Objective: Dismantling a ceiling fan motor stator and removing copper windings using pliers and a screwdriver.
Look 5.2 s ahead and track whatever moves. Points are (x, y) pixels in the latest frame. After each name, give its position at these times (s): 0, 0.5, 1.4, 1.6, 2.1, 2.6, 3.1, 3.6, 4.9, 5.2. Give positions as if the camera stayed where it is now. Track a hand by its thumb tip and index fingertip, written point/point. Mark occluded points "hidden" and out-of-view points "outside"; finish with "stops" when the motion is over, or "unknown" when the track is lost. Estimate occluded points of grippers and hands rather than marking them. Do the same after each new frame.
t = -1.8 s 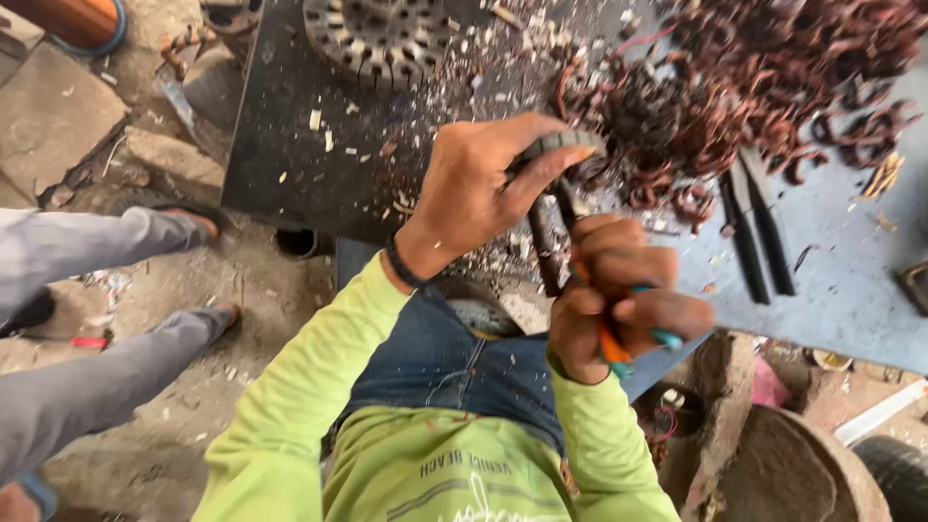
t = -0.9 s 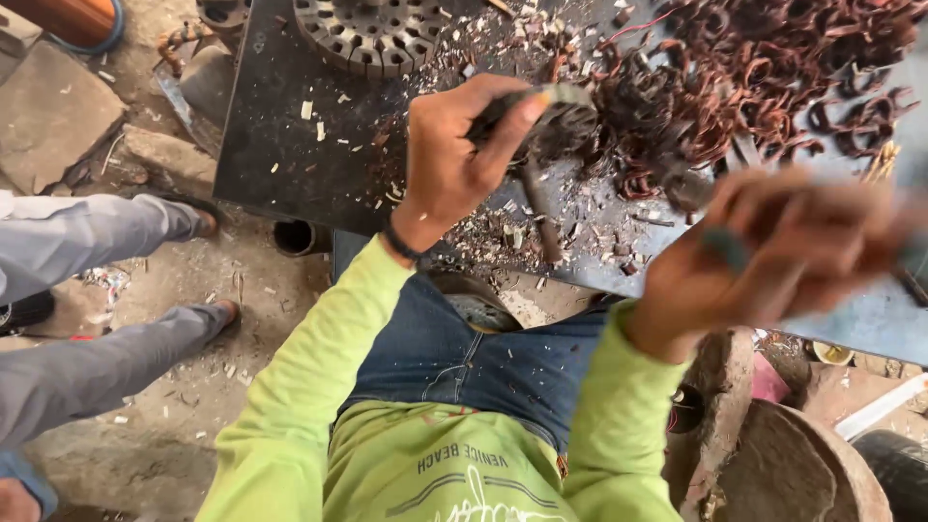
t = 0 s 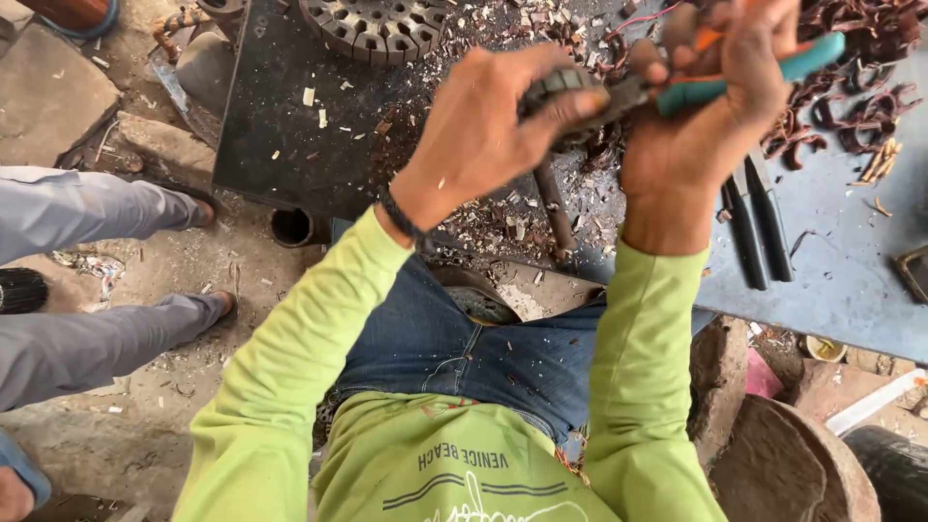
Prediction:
round slotted metal stator with shaft: (558, 113) (522, 102) (519, 115) (512, 134) (523, 120) (530, 125) (525, 126) (520, 90) (522, 95) (522, 107)
orange and teal long-nose pliers: (664, 90) (727, 187) (629, 112) (611, 262) (710, 104) (653, 79) (641, 90) (760, 144) (741, 164) (728, 125)
left hand: (602, 104)/(576, 92) (519, 52)/(507, 72) (553, 81)/(501, 88) (510, 76)/(474, 104) (518, 101)/(477, 109) (517, 106)/(496, 117) (560, 101)/(542, 94) (504, 76)/(507, 72) (487, 77)/(496, 52) (512, 75)/(496, 73)
right hand: (770, 43)/(797, 12) (800, 182)/(906, 172) (711, 41)/(695, 24) (674, 256)/(653, 237) (854, 124)/(915, 55) (771, 36)/outside (724, 40)/outside (829, 159)/(926, 146) (859, 201)/(857, 170) (861, 144)/outside

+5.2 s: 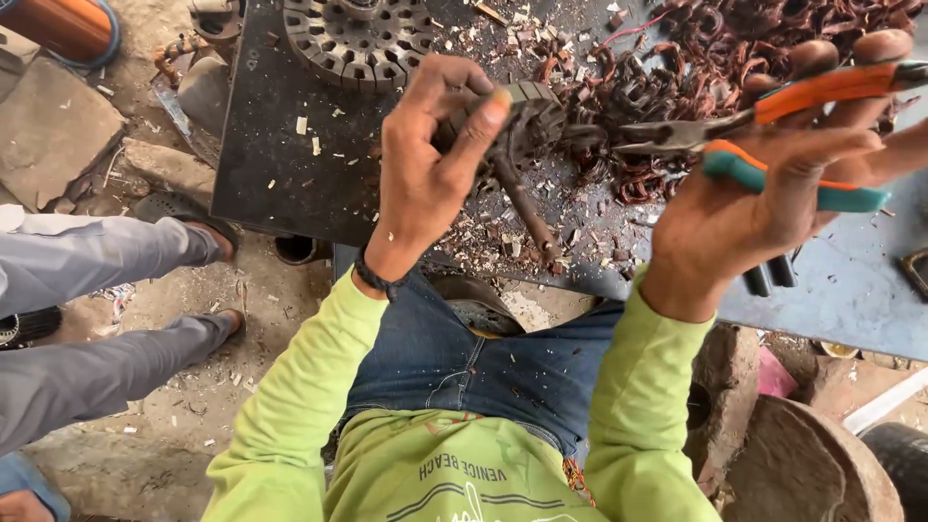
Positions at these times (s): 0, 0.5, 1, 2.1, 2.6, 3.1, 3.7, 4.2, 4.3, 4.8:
round slotted metal stator with shaft: (510, 130) (525, 149) (539, 153) (508, 129) (542, 143) (523, 148) (534, 137) (532, 147) stops
orange and teal long-nose pliers: (718, 138) (653, 118) (639, 125) (617, 112) (653, 178) (630, 137) (768, 196) (700, 124) (667, 109) (626, 95)
left hand: (498, 101)/(483, 98) (534, 127)/(519, 121) (558, 130)/(533, 130) (480, 91)/(479, 106) (523, 131)/(509, 129) (545, 127)/(505, 135) (524, 116)/(491, 129) (538, 121)/(513, 126) (547, 128)/(503, 136) (532, 137)/(511, 137)
right hand: (851, 155)/outside (810, 88)/(852, 31) (750, 44)/outside (707, 31)/(697, 36) (786, 168)/(760, 161) (660, 55)/(649, 74) (857, 202)/(918, 169) (867, 136)/(904, 62) (803, 102)/(853, 42) (676, 40)/(668, 45)

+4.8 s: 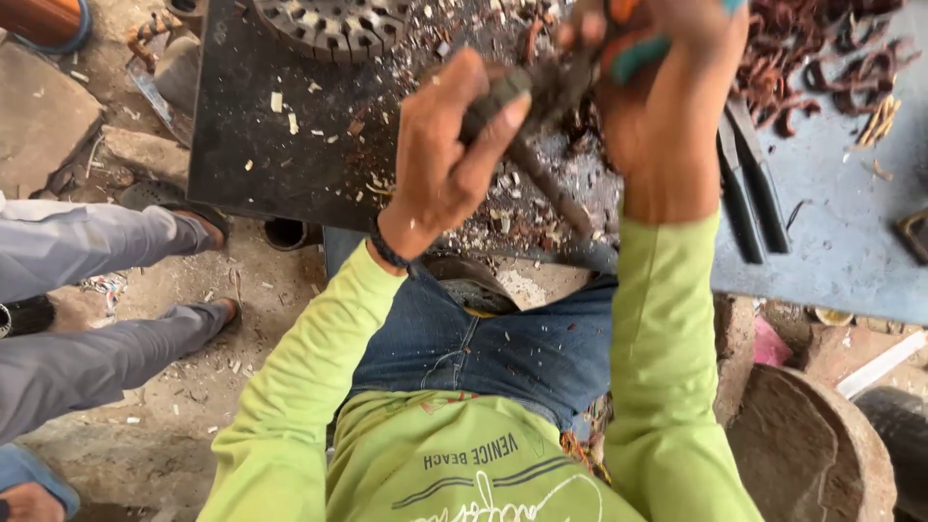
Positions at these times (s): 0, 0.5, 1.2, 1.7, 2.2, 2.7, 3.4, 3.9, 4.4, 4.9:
round slotted metal stator with shaft: (510, 116) (516, 109) (553, 122) (543, 122) (561, 95) (536, 72) (547, 96) (493, 76) (515, 104) (502, 108)
orange and teal long-nose pliers: (609, 51) (638, 142) (643, 68) (653, 108) (666, 156) (778, 125) (672, 63) (713, 230) (742, 75) (645, 91)
left hand: (512, 103)/(490, 106) (536, 65)/(522, 61) (553, 112)/(539, 77) (546, 96)/(528, 66) (566, 58)/(549, 31) (521, 31)/(511, 26) (543, 64)/(524, 77) (462, 26)/(458, 26) (549, 135)/(509, 69) (461, 85)/(519, 35)
right hand: outside (627, 92)/(650, 86) outside/(714, 21) unknown

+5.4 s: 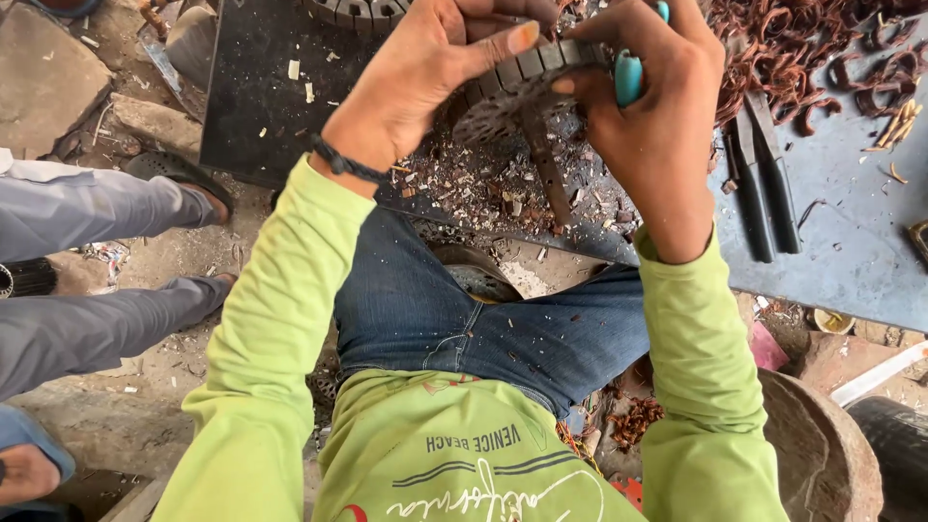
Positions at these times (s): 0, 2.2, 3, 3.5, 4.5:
round slotted metal stator with shaft: (529, 90) (518, 120) (509, 124) (500, 125) (503, 108)
orange and teal long-nose pliers: (632, 65) (777, 78) stops
red-handled screwdriver: hidden hidden (600, 111) (550, 109) (553, 162)
left hand: (529, 50)/(541, 18) (523, 133)/(532, 89) (485, 193)/(525, 51) (486, 190)/(522, 59) (483, 195)/(527, 49)

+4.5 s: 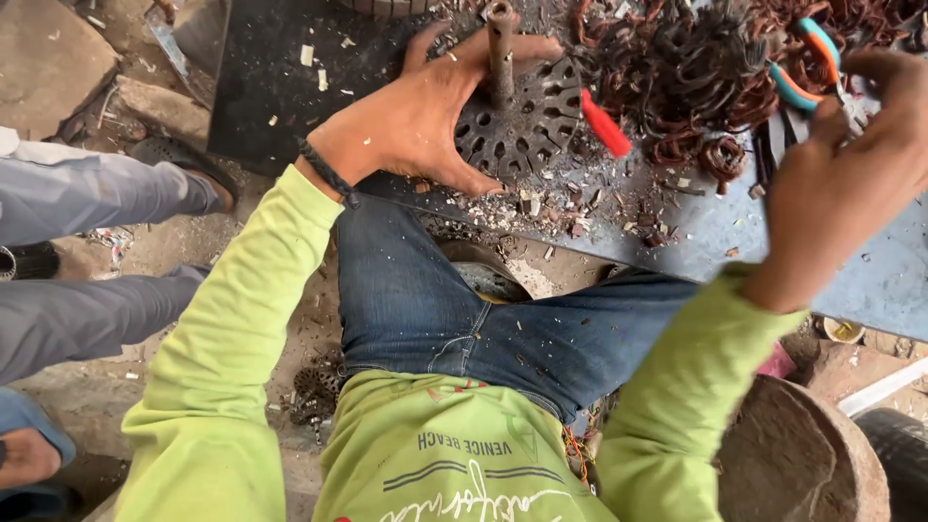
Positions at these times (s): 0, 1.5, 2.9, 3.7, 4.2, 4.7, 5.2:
round slotted metal stator with shaft: (518, 110) (520, 118) (526, 130) (516, 131) (503, 118) (498, 119) (508, 135)
orange and teal long-nose pliers: (815, 75) (600, 227) (537, 235) (545, 227) (726, 259) (554, 236) (581, 231)
left hand: (493, 199)/(545, 49) (503, 207)/(552, 59) (528, 225)/(506, 47) (492, 149)/(510, 53) (442, 67)/(457, 91) (464, 113)/(452, 83) (527, 155)/(505, 101)
right hand: (813, 119)/(832, 84) (573, 267)/(618, 186) (519, 280)/(512, 248) (526, 266)/(523, 270) (560, 276)/(540, 269) (538, 280)/(541, 247) (608, 284)/(600, 240)

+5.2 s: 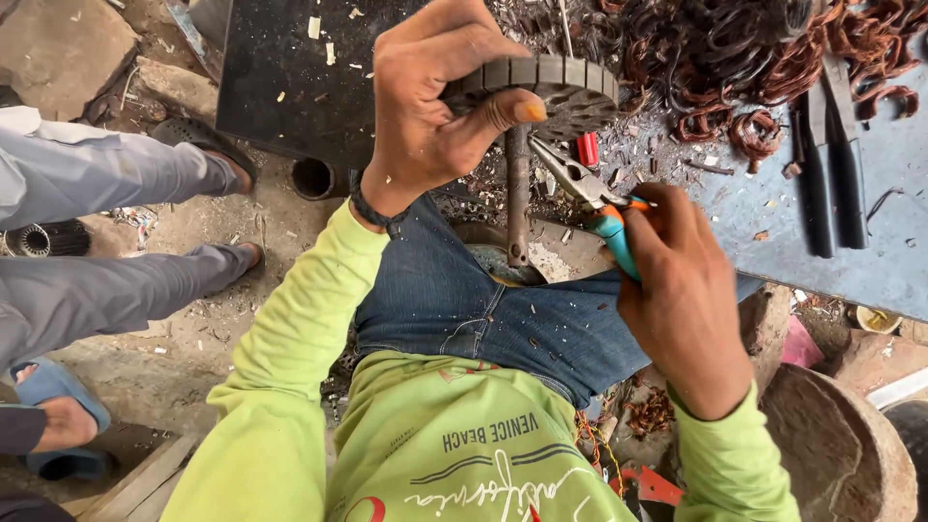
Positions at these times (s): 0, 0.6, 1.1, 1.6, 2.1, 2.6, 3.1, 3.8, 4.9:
round slotted metal stator with shaft: (528, 99) (533, 98) (616, 63) (574, 28) (555, 106) (549, 79) (561, 75) (635, 34) (607, 50)
orange and teal long-nose pliers: (600, 206) (582, 216) (613, 216) (606, 184) (751, 201) (600, 204) (592, 191) (640, 187) (619, 223)
left hand: (548, 119)/(525, 61) (553, 96)/(522, 69) outside/(537, 56) outside (567, 83)/(516, 101) (541, 33)/(496, 60) (547, 26)/(504, 59) outside outside/(541, 24)
right hand: (627, 262)/(621, 216) (561, 241)/(590, 241) (564, 245)/(568, 248) (556, 216)/(567, 212) (705, 224)/(707, 213) (572, 243)/(597, 209) (560, 228)/(591, 218) (605, 245)/(580, 248) (613, 261)/(589, 257)

